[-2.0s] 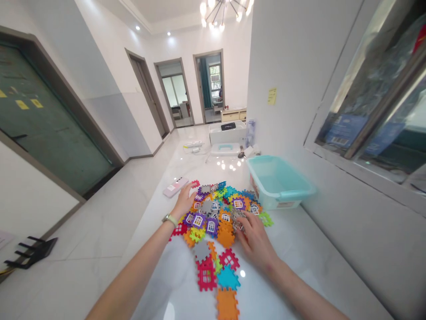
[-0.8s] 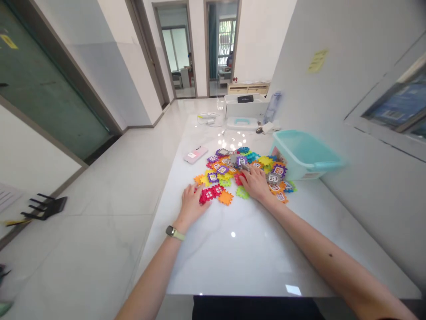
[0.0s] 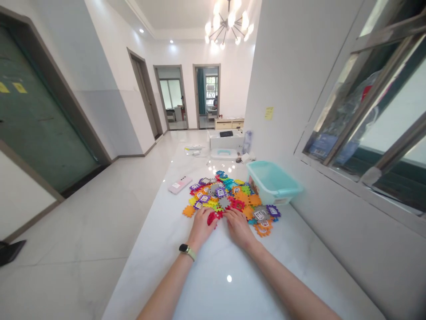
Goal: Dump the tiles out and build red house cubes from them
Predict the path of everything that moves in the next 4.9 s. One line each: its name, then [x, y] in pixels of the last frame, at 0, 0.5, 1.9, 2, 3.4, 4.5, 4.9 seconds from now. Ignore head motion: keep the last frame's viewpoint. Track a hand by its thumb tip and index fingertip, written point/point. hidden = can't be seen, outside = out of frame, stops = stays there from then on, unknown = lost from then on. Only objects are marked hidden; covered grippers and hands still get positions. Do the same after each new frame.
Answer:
red window tile: [212, 218] [189, 220] [212, 236] [212, 236] [210, 237] [198, 232] [204, 234]
red window tile: hidden [208, 236] [221, 239] [221, 240] [217, 240] [203, 238] [208, 242]
red window tile: hidden [217, 214] [217, 214] [217, 214] [221, 222] [221, 245] [222, 240]
left hand: [216, 218]/[216, 211] [185, 215]/[189, 209] [215, 249]/[216, 229] [215, 249]/[216, 229] [212, 251]/[216, 225] [202, 250]/[202, 214] [207, 254]/[206, 218]
right hand: [230, 220]/[222, 214] [216, 244]/[207, 238] [226, 250]/[218, 236] [226, 250]/[218, 237] [226, 230]/[225, 231] [228, 255]/[215, 247] [220, 250]/[218, 235]

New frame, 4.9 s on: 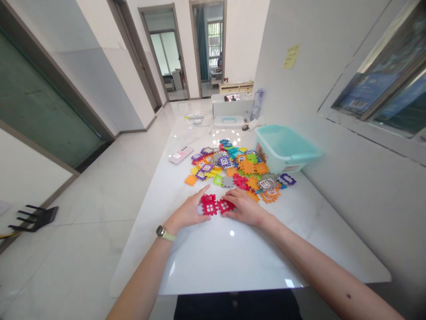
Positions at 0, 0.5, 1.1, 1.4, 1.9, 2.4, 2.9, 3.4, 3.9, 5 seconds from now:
red window tile: [207, 201] [206, 201] [207, 200] [204, 198] [204, 196] [205, 192] [209, 194] [213, 196] [213, 195] [229, 200]
red window tile: [210, 208] [210, 211] [208, 211] [205, 207] [202, 203] [201, 199] [203, 200] [206, 201] [206, 202] [211, 202]
red window tile: [225, 206] [221, 207] [218, 207] [216, 206] [214, 209] [212, 208] [209, 210] stops
red window tile: [231, 202] [231, 207] [229, 207] [229, 206] [225, 215] [224, 215] [226, 204] [222, 209] [222, 209] [222, 216]
left hand: [210, 219]/[209, 186] [209, 208]/[208, 196] [209, 208]/[207, 205] [205, 207]/[206, 198] [210, 207]/[201, 185] [210, 206]/[202, 186] [210, 217]/[207, 188] [211, 213]/[210, 198] [212, 212]/[210, 206] [212, 205]/[210, 202]
right hand: [223, 216]/[221, 202] [226, 213]/[220, 203] [223, 213]/[217, 208] [234, 214]/[227, 201] [228, 224]/[224, 210] [223, 225]/[224, 219] [230, 213]/[224, 205] [228, 215]/[221, 209] [227, 214]/[220, 205] [228, 204]/[223, 196]

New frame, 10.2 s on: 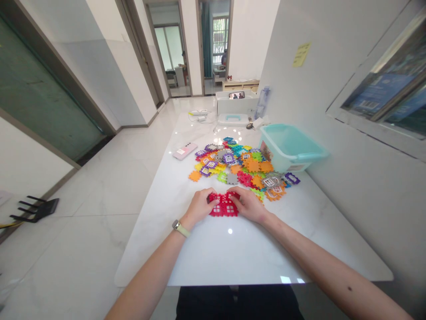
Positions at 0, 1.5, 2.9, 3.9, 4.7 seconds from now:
red window tile: [231, 196] [235, 190] [241, 186] stops
red window tile: [231, 209] [229, 205] [224, 196] [221, 193] [220, 190]
left hand: [217, 201]/[217, 201] [216, 200]/[216, 194] [205, 206]/[218, 197] [218, 205]/[219, 195] [225, 207]/[222, 188]
right hand: [232, 198]/[227, 195] [235, 190]/[234, 183] [243, 193]/[241, 191] stops

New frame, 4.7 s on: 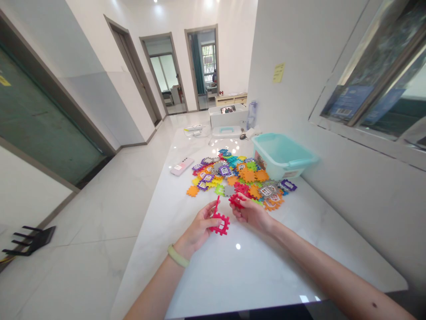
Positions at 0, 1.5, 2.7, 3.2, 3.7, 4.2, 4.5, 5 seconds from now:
red window tile: [236, 201] [228, 209] [229, 209] [225, 206] [225, 206] [228, 202] [226, 211] [232, 216]
red window tile: [215, 220] [218, 226] [219, 227] [217, 224] [216, 224] [224, 222] [227, 228] [226, 230]
red window tile: [222, 225] [226, 227] [228, 228] [224, 224] [225, 225] [232, 219] [232, 227] [233, 235]
red window tile: [217, 204] [221, 207] [222, 208] [218, 206] [217, 206] [222, 204] [221, 212] [225, 215]
left hand: [222, 222]/[219, 202] [222, 208]/[223, 206] [222, 209]/[223, 207] [217, 205]/[222, 203] [216, 206]/[219, 202] [207, 201]/[211, 198] [218, 208]/[218, 204] [228, 234]/[222, 205]
right hand: [238, 204]/[237, 204] [230, 209]/[228, 199] [228, 210]/[226, 201] [229, 212]/[228, 203] [228, 213]/[227, 205] [233, 206]/[232, 191] [229, 209]/[228, 200] [239, 216]/[228, 209]

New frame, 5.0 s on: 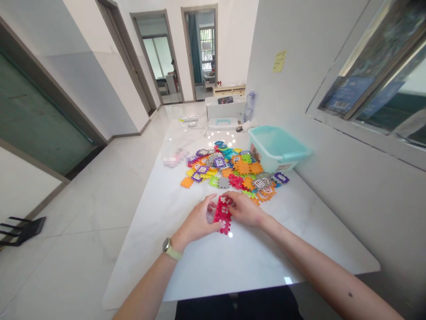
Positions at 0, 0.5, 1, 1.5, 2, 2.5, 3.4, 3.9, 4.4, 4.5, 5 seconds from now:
red window tile: [226, 207] [218, 214] [212, 206] [212, 205] [212, 204] [212, 205] [207, 211] [209, 215] stops
red window tile: [218, 220] [206, 207] [201, 205] [201, 214] [202, 213] [202, 211] [194, 206] [198, 209] stops
red window tile: [225, 225] [208, 219] [204, 217] [208, 218] [208, 216] [208, 217] [195, 219] [198, 220] stops
red window tile: [218, 205] [217, 205] [209, 199] [205, 201] [206, 200] [205, 198] [204, 201] [208, 205] stops
red window tile: [234, 180] [234, 180] [234, 182] [233, 187] [226, 206] [223, 206] [213, 224] [212, 230] stops
red window tile: hidden hidden hidden hidden [230, 182] [230, 182] [230, 186] [229, 199] [224, 212] [224, 212] [220, 206]
left hand: [220, 224]/[216, 196] [211, 210]/[213, 198] [204, 207]/[208, 197] [210, 229]/[207, 189] [211, 229]/[205, 187] [208, 208]/[201, 185] [200, 203]/[204, 192] [203, 211]/[207, 199] stops
right hand: [232, 207]/[221, 200] [226, 208]/[219, 194] [236, 185]/[232, 180] [239, 183]/[234, 183] [228, 214]/[223, 205] [222, 214]/[220, 205] [230, 191]/[229, 186] [236, 190]/[230, 189] [228, 221]/[221, 205] [228, 219]/[223, 207] [223, 214]/[217, 198]

